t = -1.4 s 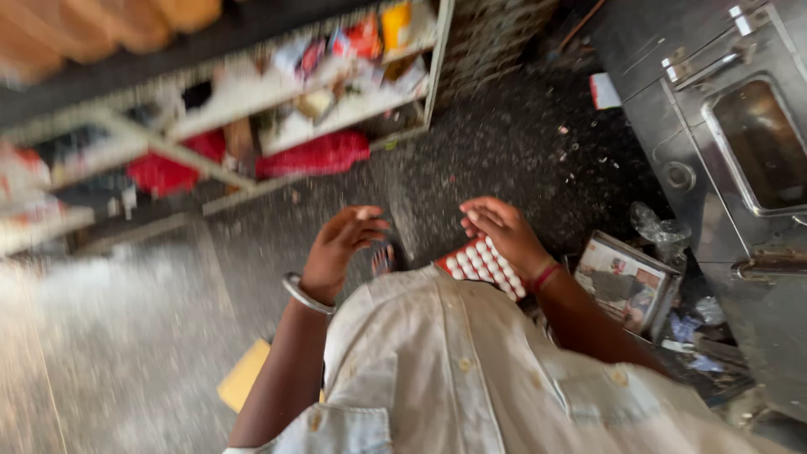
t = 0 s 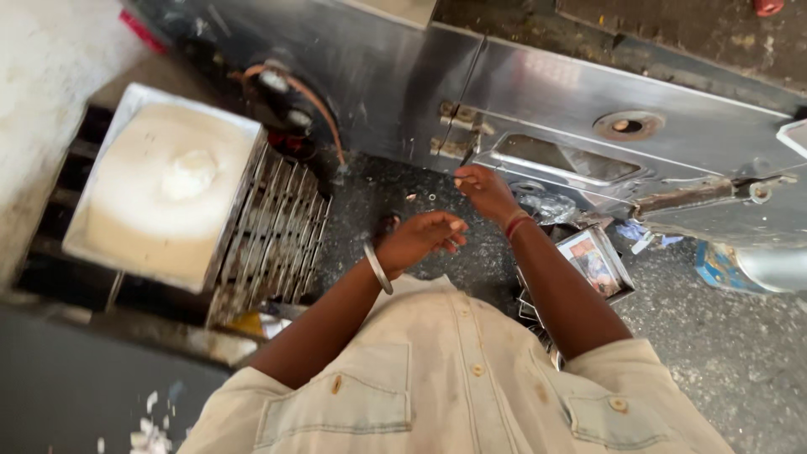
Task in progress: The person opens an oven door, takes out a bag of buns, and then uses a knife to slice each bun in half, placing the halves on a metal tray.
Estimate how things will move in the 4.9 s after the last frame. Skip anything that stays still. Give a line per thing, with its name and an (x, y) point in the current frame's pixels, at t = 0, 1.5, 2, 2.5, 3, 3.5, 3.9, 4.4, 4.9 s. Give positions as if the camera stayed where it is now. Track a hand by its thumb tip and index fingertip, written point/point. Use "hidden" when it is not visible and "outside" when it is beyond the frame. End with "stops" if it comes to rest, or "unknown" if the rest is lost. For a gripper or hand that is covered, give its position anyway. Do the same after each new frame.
steel oven door with window: (561, 164) (547, 168) (543, 160) (543, 167) (543, 158) (543, 158) (551, 161) (570, 164) (582, 188)
left hand: (456, 222)/(465, 231) (411, 137)/(416, 137) (425, 134)/(424, 132) (399, 140)/(402, 134) (423, 140)/(423, 138) (412, 139)/(410, 144) (409, 157)/(415, 164) (389, 175)/(399, 181) (398, 305)/(407, 312)
right hand: (459, 184)/(461, 176) (468, 144)/(469, 141) (470, 131)/(469, 140) (475, 130)/(476, 141) (477, 113)/(477, 124) (472, 128)/(475, 137) (470, 150)/(472, 138) (478, 207)/(476, 208) (518, 256)/(544, 247)

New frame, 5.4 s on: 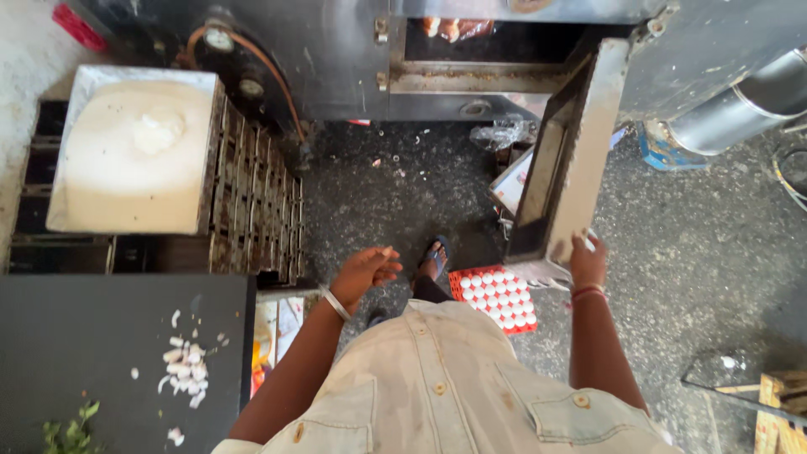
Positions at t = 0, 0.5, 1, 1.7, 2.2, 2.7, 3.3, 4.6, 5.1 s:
steel oven door with window: (567, 158) outside stops
clear plastic bag of buns: (456, 28) (456, 28) hidden hidden hidden hidden (551, 45) outside outside
left hand: (385, 249)/(396, 256) (427, 197)/(432, 209) (497, 154)/(492, 155) (467, 95)/(459, 81) (431, 65)/(421, 56) (431, 62)/(420, 53) (485, 130)/(474, 101) (531, 81)/outside outside
right hand: (574, 229)/(594, 230) (643, 260)/(631, 260) (655, 169)/(651, 172) (517, 115)/(526, 110) (486, 106)/(496, 102) (503, 87)/(515, 80) (536, 148)/(554, 139) (773, 39)/outside outside

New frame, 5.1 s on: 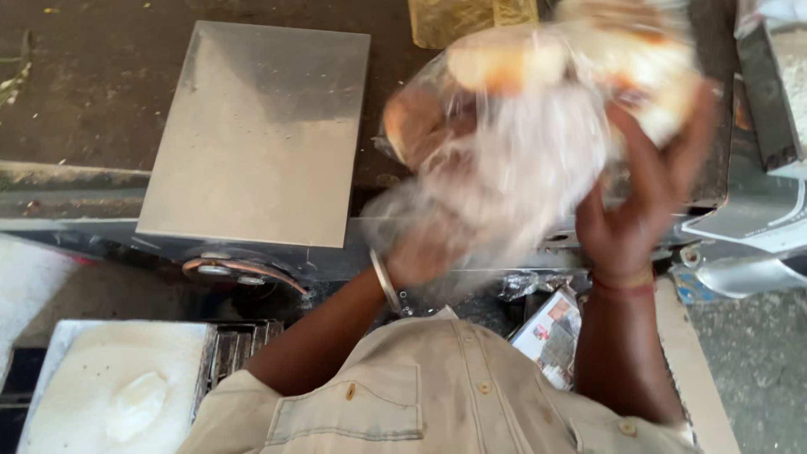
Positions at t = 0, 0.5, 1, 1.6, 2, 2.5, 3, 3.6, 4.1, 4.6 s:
clear plastic bag of buns: (536, 126) (501, 119) (516, 110) (509, 105) (496, 112) (506, 109) (505, 108) (506, 109) (500, 114) (496, 113)
left hand: (475, 246)/(467, 192) (414, 211)/(422, 212) (569, 192)/(560, 104) (521, 190)/(532, 133) (522, 191)/(525, 134) (526, 192)/(533, 134) (531, 190)/(539, 131) (529, 197)/(541, 135) (527, 201)/(535, 138) (523, 200)/(532, 138)
right hand: (592, 164)/(620, 108) (568, 193)/(567, 202) (569, 215)/(569, 201) (569, 158)/(574, 132) (554, 174)/(566, 152) (571, 175)/(595, 147) (569, 174)/(591, 146) (568, 177)/(595, 145) (563, 185)/(588, 154) (558, 182)/(588, 146)

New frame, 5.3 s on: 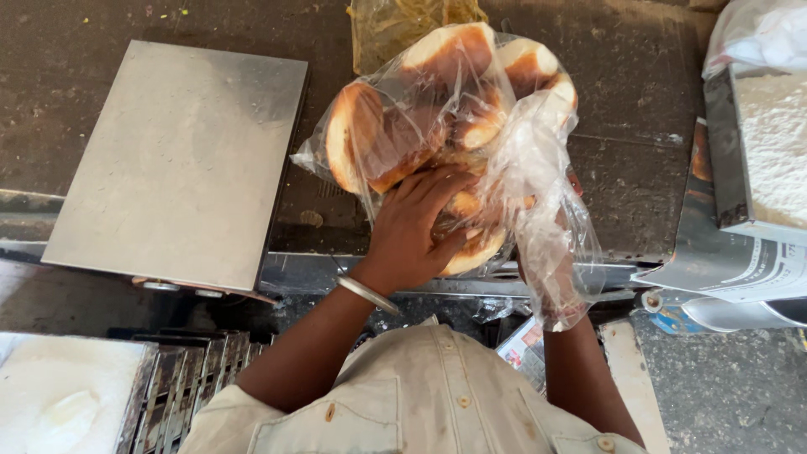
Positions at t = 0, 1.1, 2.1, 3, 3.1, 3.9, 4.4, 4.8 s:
clear plastic bag of buns: (448, 149) (452, 155) (457, 138) (463, 145) stops
left hand: (465, 237)/(469, 179) (466, 245)/(473, 188) (444, 212)/(443, 163) (448, 222)/(448, 172) stops
right hand: (522, 232)/(525, 220) (519, 254)/(522, 240) (555, 196)/(547, 185) (553, 216)/(548, 194) (551, 216)/(550, 192) (526, 216)/(542, 188) stops

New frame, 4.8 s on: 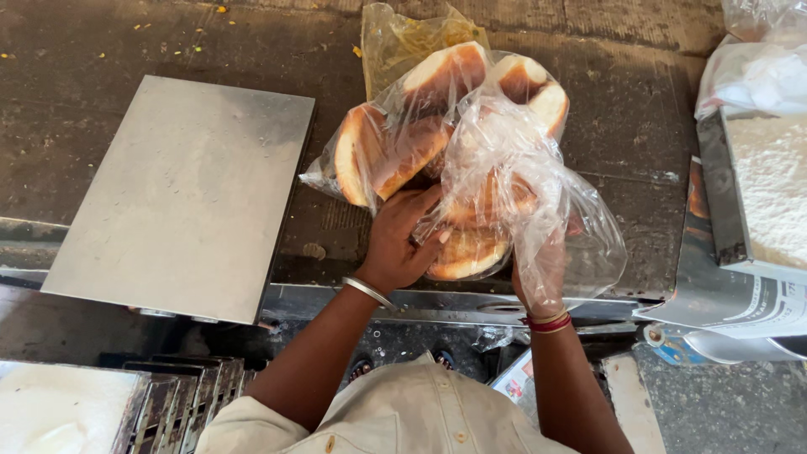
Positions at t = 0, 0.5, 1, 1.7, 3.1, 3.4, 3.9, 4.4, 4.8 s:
left hand: (440, 233)/(441, 187) (441, 233)/(440, 187) (442, 231)/(440, 187) (440, 232)/(439, 185) (436, 234)/(436, 187) (437, 234)/(437, 187) (441, 235)/(440, 189) (452, 218)/(450, 177) (410, 247)/(407, 237)
right hand: (523, 232)/(538, 207) (520, 231)/(538, 205) (531, 227)/(537, 206) (521, 231)/(539, 204) (514, 231)/(533, 209) (516, 231)/(532, 210) (518, 230)/(538, 210) (530, 211)/(560, 184) (627, 239)/(604, 213)

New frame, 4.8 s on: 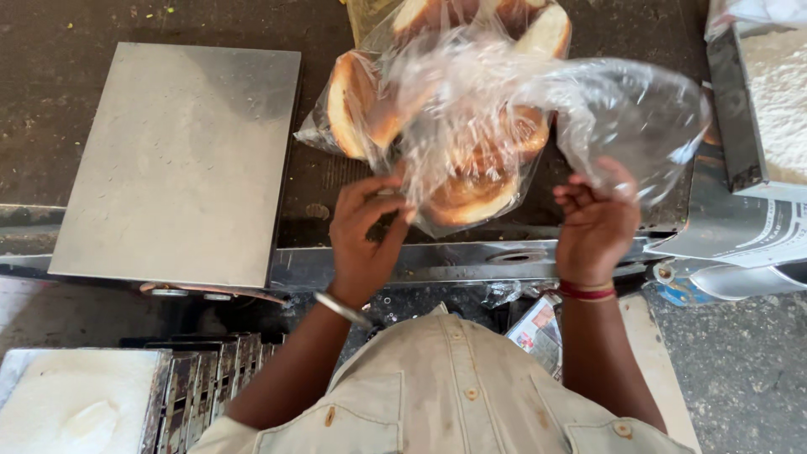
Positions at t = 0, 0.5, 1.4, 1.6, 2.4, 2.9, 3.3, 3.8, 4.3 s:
clear plastic bag of buns: (454, 107) (451, 106) (450, 112) (453, 116) (438, 119) (434, 117) (436, 116) (458, 109) (453, 113)
left hand: (409, 214)/(406, 203) (447, 279)/(449, 282) (396, 203)/(399, 188) (354, 191)/(374, 175) (296, 179)/(321, 169) (316, 200)/(266, 172) (380, 199)/(370, 172) (313, 113)/(347, 88) (319, 179)/(338, 162)
right hand: (636, 199)/(612, 172) (508, 236)/(526, 171) (554, 212)/(541, 196) (577, 203)/(564, 189) (630, 186)/(613, 190) (686, 197)/(684, 192) (488, 222)/(515, 177) (641, 150)/(648, 126) (700, 191)/(734, 144)

